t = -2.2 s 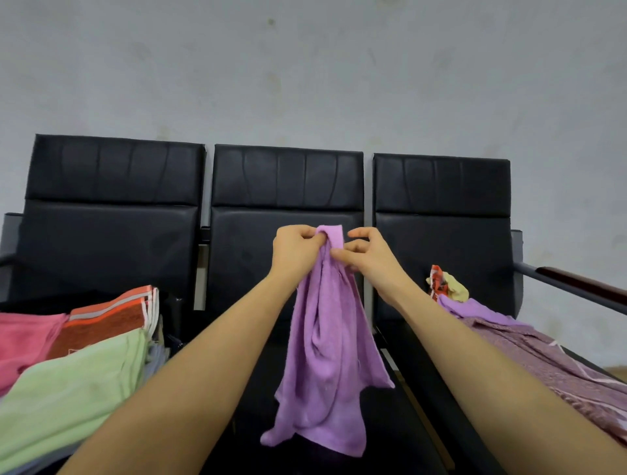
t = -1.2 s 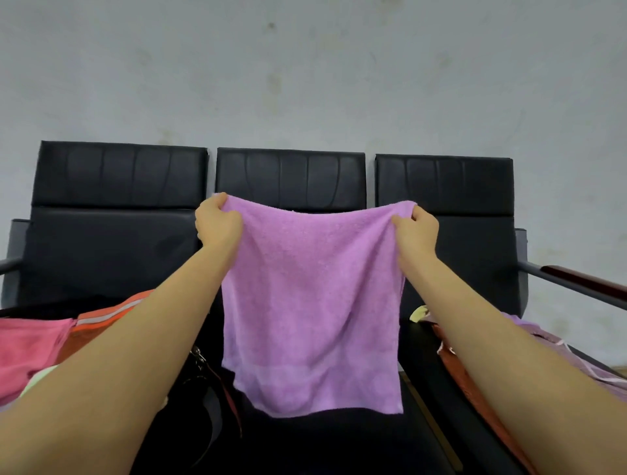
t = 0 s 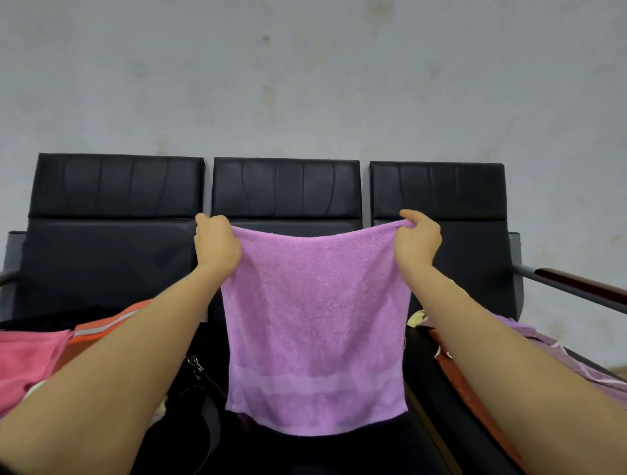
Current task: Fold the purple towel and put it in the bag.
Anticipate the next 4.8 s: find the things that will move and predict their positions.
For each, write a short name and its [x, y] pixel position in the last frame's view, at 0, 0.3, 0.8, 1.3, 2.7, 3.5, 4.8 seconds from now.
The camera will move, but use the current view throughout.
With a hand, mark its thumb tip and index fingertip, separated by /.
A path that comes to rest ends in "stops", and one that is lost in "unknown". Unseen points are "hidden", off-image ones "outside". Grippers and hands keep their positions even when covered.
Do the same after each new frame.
purple towel: [316, 328] [315, 329] [317, 326] [321, 339] [328, 391] [328, 408] [331, 410]
left hand: [217, 236]/[226, 240] [212, 238]/[219, 238] [207, 227]/[220, 228] [224, 261]/[219, 244] [248, 330]/[256, 346] [256, 373]/[261, 354] [265, 403]/[267, 376]
right hand: [410, 233]/[405, 211] [408, 230]/[399, 229] [418, 225]/[410, 222] [412, 250]/[397, 252] [408, 319]/[403, 330] [383, 345]/[385, 343] [330, 399]/[328, 375]

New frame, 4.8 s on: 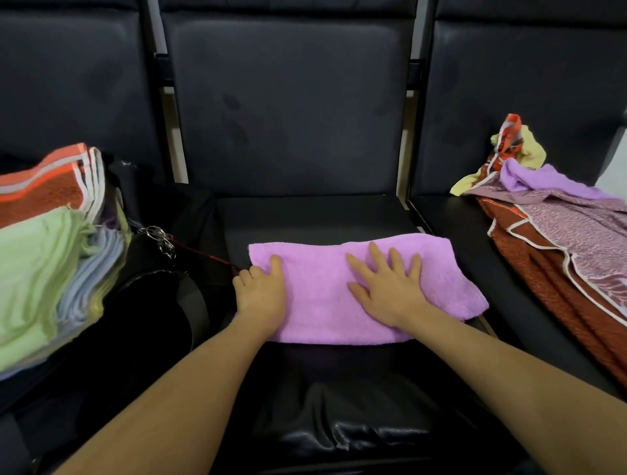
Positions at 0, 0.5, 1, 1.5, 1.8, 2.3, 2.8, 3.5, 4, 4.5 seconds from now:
purple towel: [351, 292] [319, 299] [349, 299] [351, 299] [360, 295] [358, 291] [355, 292] [355, 299] [293, 241] outside
left hand: [268, 281]/[270, 251] [253, 274]/[265, 273] [333, 247]/[324, 226] [329, 264]/[322, 232] [348, 248]/[342, 211] [323, 286]/[307, 260] [358, 297]/[338, 263] [330, 287]/[318, 268] [250, 222]/[247, 195] outside
right hand: [351, 280]/[349, 251] [311, 273]/[308, 258] [374, 282]/[396, 279] [365, 295]/[362, 256] [392, 258]/[389, 261] [381, 259]/[411, 254] [384, 266]/[396, 269] [367, 279]/[382, 273] [326, 198]/[332, 185] [34, 117]/[24, 88]

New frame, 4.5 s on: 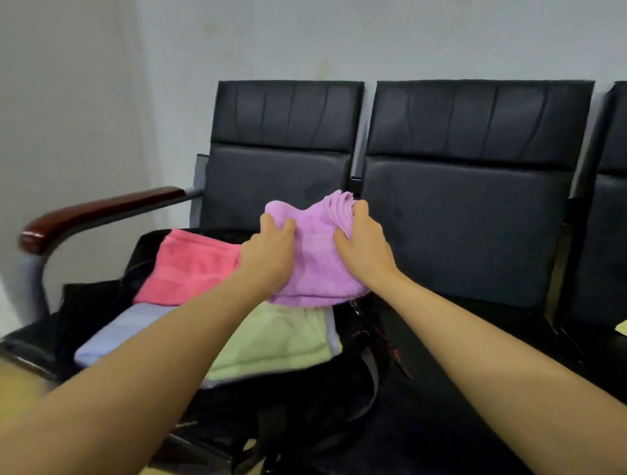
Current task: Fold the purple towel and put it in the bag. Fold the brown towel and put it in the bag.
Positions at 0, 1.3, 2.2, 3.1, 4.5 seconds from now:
purple towel: [313, 255] [196, 272] [228, 262] stops
left hand: [285, 237]/[284, 230] [187, 264]/[184, 257] [450, 286]/[456, 291] outside outside
right hand: [343, 230]/[348, 217] [222, 271]/[232, 262] [513, 305]/[503, 307] outside outside

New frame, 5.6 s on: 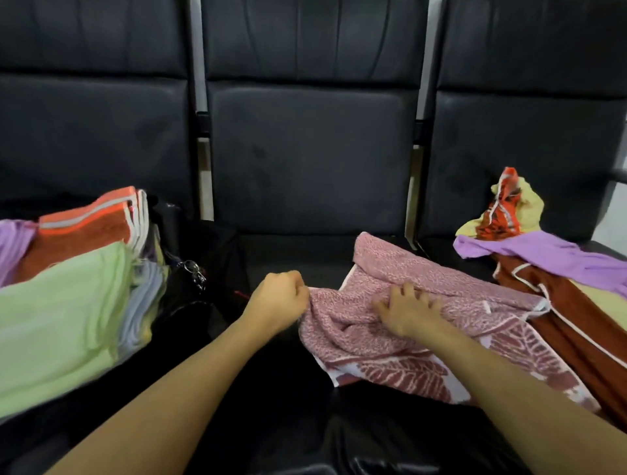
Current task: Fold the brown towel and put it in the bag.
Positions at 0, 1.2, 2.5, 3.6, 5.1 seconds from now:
brown leaf-patterned towel: [431, 323] [386, 321] [391, 327] [402, 340] [472, 159]
left hand: [299, 283]/[298, 294] [302, 311]/[301, 289] [342, 259]/[355, 237] [319, 201]/[316, 219] [221, 59]/[235, 11]
right hand: [372, 296]/[391, 284] [401, 262]/[406, 260] [376, 250]/[378, 253] [406, 221]/[395, 218] [602, 51]/[603, 15]

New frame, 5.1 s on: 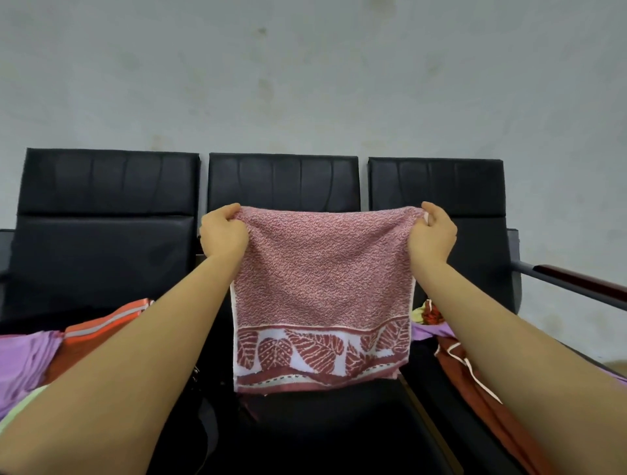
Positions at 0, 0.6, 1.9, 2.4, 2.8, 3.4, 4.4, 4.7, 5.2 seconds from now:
brown leaf-patterned towel: [323, 297] [324, 307] [323, 318] [326, 330] [321, 309] [326, 348] [327, 406] stops
left hand: [226, 231]/[234, 205] [229, 227]/[242, 223] [226, 246]/[226, 238] [246, 268]/[258, 258] [254, 256]/[263, 245] [236, 334]/[247, 330] [253, 368]/[255, 364] [262, 409]/[252, 384] [264, 408]/[264, 379]
right hand: [423, 221]/[421, 204] [428, 220]/[423, 208] [421, 237]/[424, 229] [411, 266]/[400, 264] [392, 259]/[383, 251] [415, 320]/[402, 320] [382, 340]/[386, 340] [355, 381]/[355, 362] [328, 404]/[326, 378]

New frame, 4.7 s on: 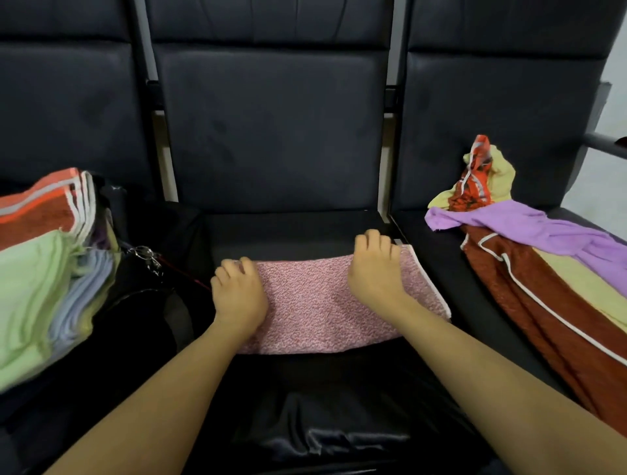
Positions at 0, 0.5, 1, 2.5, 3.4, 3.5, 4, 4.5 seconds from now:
brown leaf-patterned towel: [328, 304] [329, 302] [351, 300] [337, 299] [331, 293] [321, 280] [142, 232] outside
left hand: [250, 303]/[237, 276] [252, 301]/[251, 271] [267, 292]/[274, 266] [331, 288]/[311, 261] [303, 293]/[299, 263] [289, 282]/[287, 244] [108, 209]/[112, 179] outside
right hand: [363, 277]/[364, 256] [328, 299]/[327, 271] [348, 293]/[346, 266] [376, 278]/[379, 279] [351, 274]/[367, 272] [344, 260]/[362, 259] [183, 184]/[213, 179] outside/[48, 244]

